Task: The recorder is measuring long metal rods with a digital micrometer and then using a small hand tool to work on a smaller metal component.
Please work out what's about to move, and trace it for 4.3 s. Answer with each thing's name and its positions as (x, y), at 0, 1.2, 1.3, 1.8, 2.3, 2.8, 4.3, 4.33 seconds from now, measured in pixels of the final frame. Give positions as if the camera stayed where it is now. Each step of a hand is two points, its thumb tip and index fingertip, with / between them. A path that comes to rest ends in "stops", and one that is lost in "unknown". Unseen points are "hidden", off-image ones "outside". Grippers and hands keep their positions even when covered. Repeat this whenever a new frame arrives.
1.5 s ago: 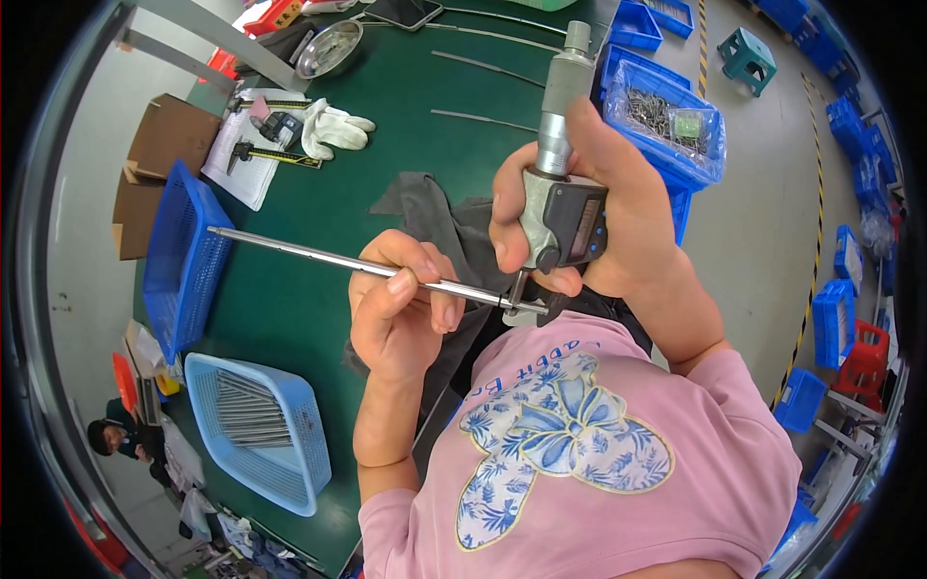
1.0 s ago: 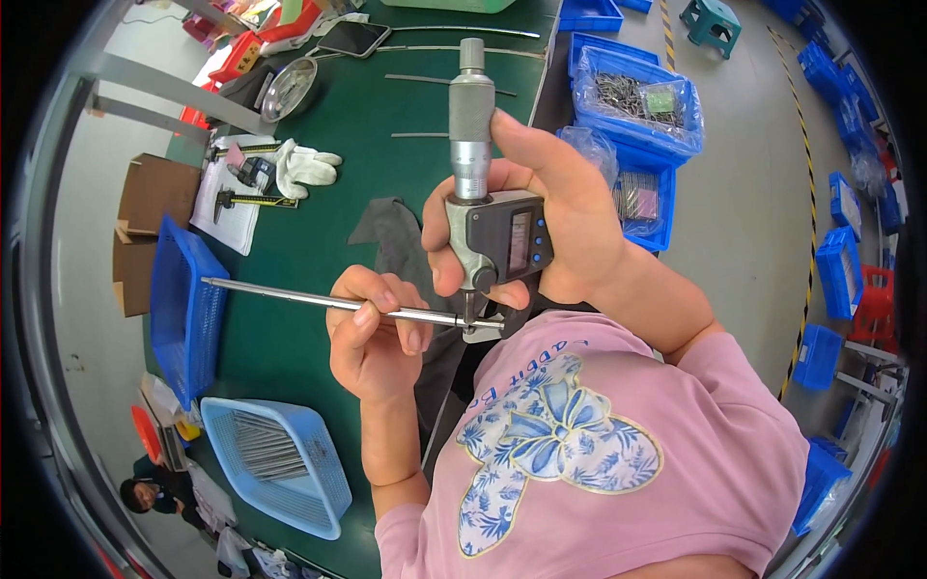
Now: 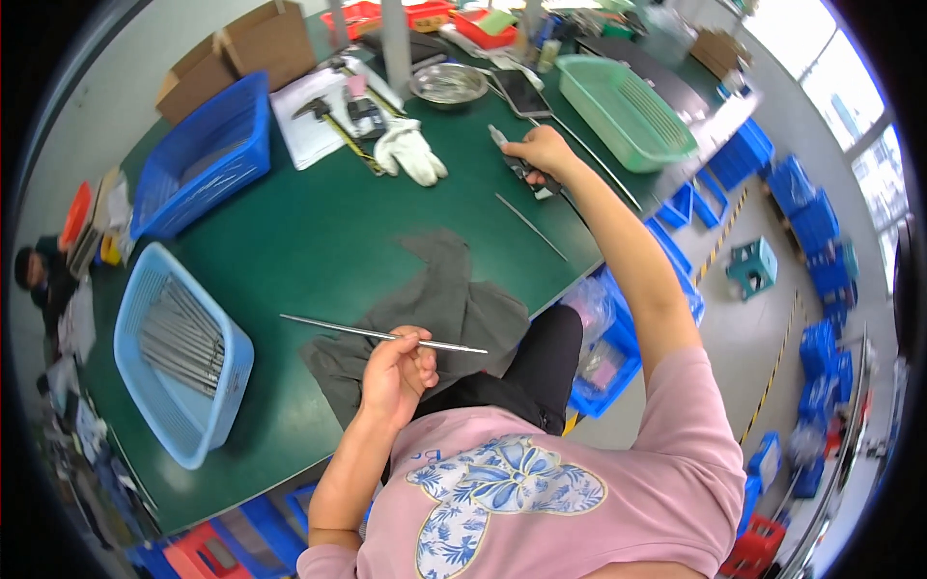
long pointed steel rod: (384, 336) (386, 311) (398, 300) (421, 257) (402, 303) (440, 334) (503, 342) (503, 342)
digital micrometer: (524, 166) (504, 151) (504, 151) (504, 151) (504, 151) (504, 151) hidden hidden
small flat hand file: (532, 227) (532, 227) (532, 227) (532, 227) (532, 227) (542, 220) (511, 340) (510, 338)
dark grey cloth: (437, 311) (437, 336) (441, 337) (434, 322) (450, 323) (459, 287) stops
left hand: (407, 335)/(421, 335) (421, 356)/(422, 320) (428, 372)/(417, 318) (425, 393)/(421, 358) (436, 337)/(443, 312) (492, 352)/(502, 339) (490, 345)/(494, 338) (490, 345)/(495, 338)
right hand: (501, 149)/(521, 165) (486, 292)/(480, 318) (501, 286)/(492, 311) (533, 262)/(522, 281) (510, 327)/(512, 320) (557, 227)/(567, 226) (506, 379)/(509, 373) (506, 377)/(508, 371)

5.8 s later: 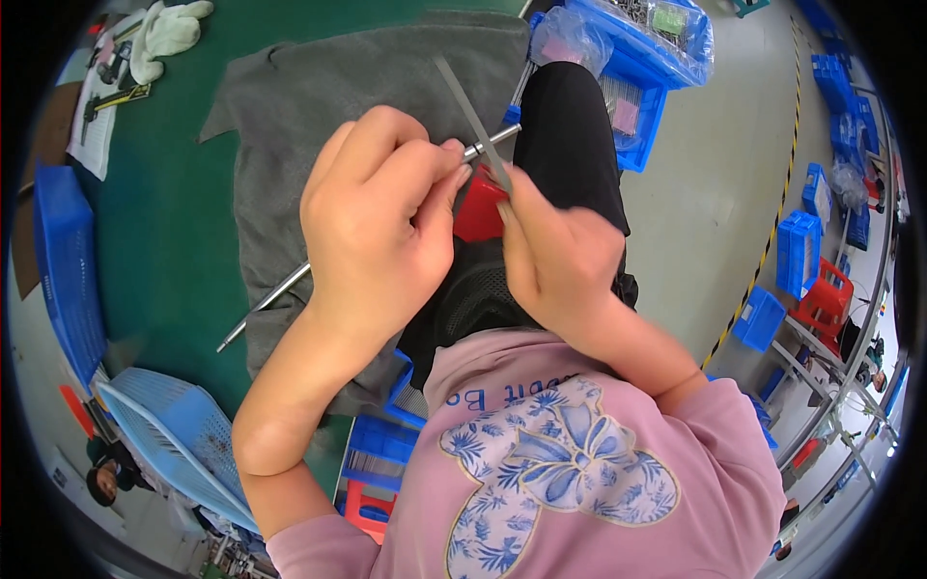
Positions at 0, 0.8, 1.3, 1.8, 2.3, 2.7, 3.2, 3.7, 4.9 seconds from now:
long pointed steel rod: (472, 152) (467, 146) (467, 146) (467, 141) (464, 139) (462, 146) (463, 145) (451, 141) hidden
small flat hand file: (478, 127) (468, 112) (459, 105) (457, 102) (471, 117) (549, 192) (510, 159) (479, 146) (480, 138)
left hand: (449, 174)/(442, 169) (446, 168)/(436, 166) (443, 168)/(436, 169) (446, 160)/(436, 163) (447, 162)/(434, 161) (443, 166)/(436, 166) (442, 167)/(441, 155) (433, 162)/(428, 159) unknown
right hand: (513, 216)/(508, 169) (500, 200)/(496, 155) (511, 199)/(501, 148) (509, 192)/(495, 139) (503, 192)/(500, 147) (568, 249)/(566, 214) (547, 228)/(532, 211) (526, 204)/(507, 194) (539, 225)/(515, 179)

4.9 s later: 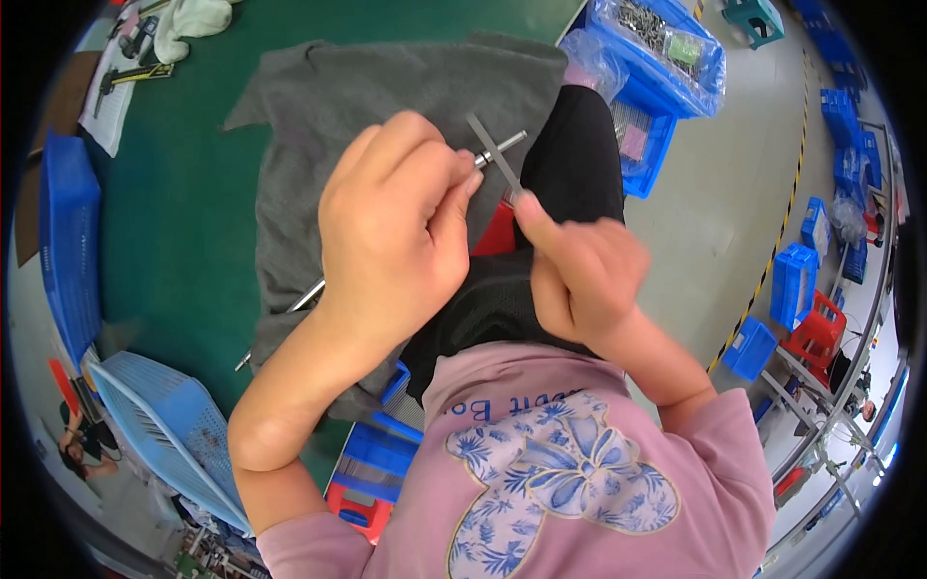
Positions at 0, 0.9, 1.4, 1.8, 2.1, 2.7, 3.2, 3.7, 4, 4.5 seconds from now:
long pointed steel rod: hidden (473, 154) (476, 159) (478, 162) (476, 160) (477, 163) (472, 159) (471, 160) (465, 164) (439, 186)
small flat hand file: (500, 159) (475, 114) (472, 108) (496, 158) (497, 158) (500, 174) (487, 157) (475, 140) (553, 208) (531, 206)
right hand: (547, 246)/(529, 201) (505, 207)/(492, 171) (504, 204)/(492, 172) (534, 228)/(512, 186) (540, 235)/(516, 192) (560, 249)/(526, 206) (538, 224)/(510, 191) (519, 210)/(499, 183) (570, 254)/(560, 233) (559, 252)/(553, 228)

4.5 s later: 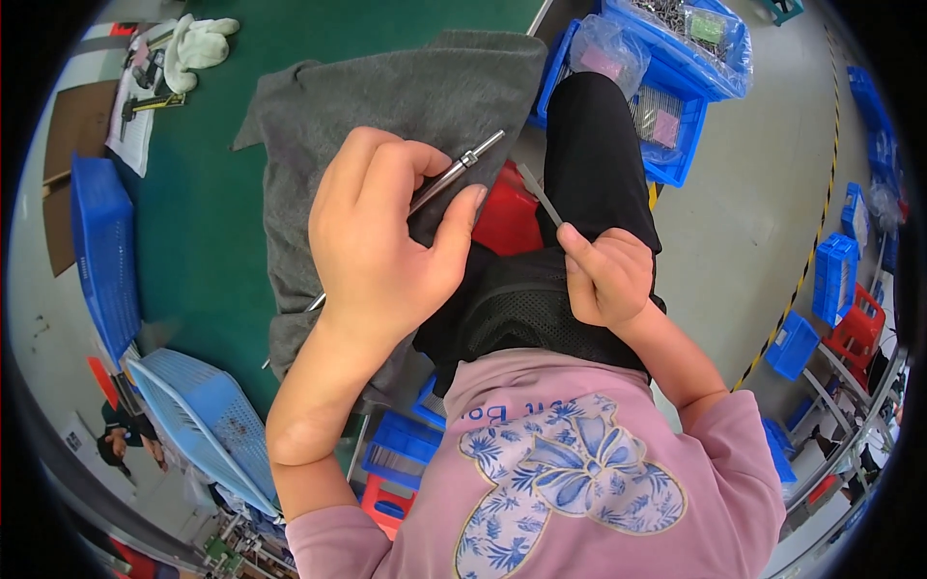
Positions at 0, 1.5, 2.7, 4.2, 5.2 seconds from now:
long pointed steel rod: (435, 188) (458, 169) (467, 166) stops
small flat hand file: (545, 201) (515, 197) (462, 137) (490, 163) (480, 150)
right hand: (577, 247)/(565, 223) (563, 249)/(544, 224) (551, 217)/(504, 181) (565, 238)/(519, 197) (535, 209)/(510, 188)

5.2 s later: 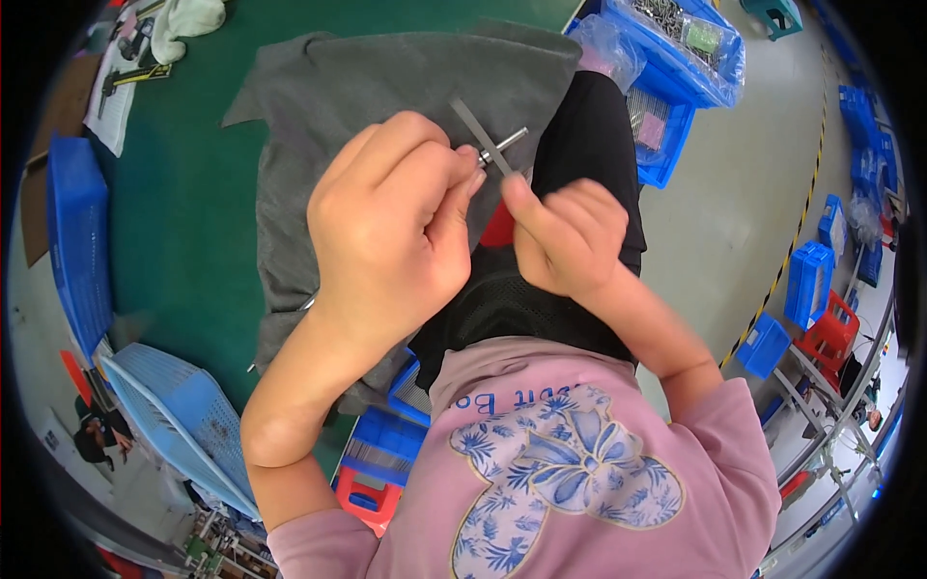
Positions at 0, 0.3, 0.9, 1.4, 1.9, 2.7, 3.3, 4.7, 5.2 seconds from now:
long pointed steel rod: (484, 158) (482, 155) (480, 152) (482, 148) (484, 148) (484, 153) (481, 148) (470, 145) (468, 154)
small flat hand file: (485, 142) (474, 122) (479, 114) (472, 100) (477, 116) (496, 153) (489, 143) (450, 110) (539, 186)
right hand: (534, 205)/(516, 183) (525, 198)/(508, 176) (510, 181)/(498, 166) (519, 179)/(504, 162) (546, 206)/(521, 173) (543, 206)/(514, 177) (555, 216)/(523, 186) (504, 172)/(483, 160) (568, 240)/(562, 218)

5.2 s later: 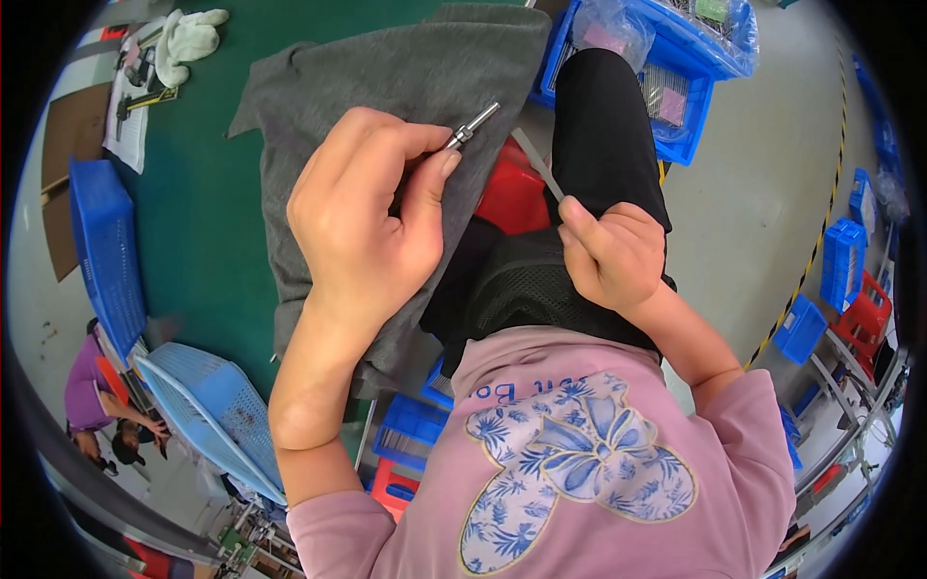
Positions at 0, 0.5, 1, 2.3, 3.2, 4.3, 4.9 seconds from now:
long pointed steel rod: (453, 142) (465, 149) (462, 129) (456, 139) (382, 201) (262, 295) (230, 230)
small flat hand file: (542, 168) (504, 169) (444, 88) outside outside stops
dark grey cloth: (326, 113) (326, 113) (326, 113) (326, 113) (328, 145) (283, 152) (283, 152)
left hand: (441, 155)/(435, 150) (451, 166)/(443, 165) (449, 155)/(436, 158) (455, 146)/(431, 135) (436, 144)/(417, 131) (345, 203)/(325, 231) (224, 189)/(271, 164)
right hand: (578, 221)/(564, 199) (573, 236)/(538, 205) (533, 182)/(487, 138) outside (471, 113)/(465, 93) (389, 105)/(455, 108) (333, 107)/(393, 123)

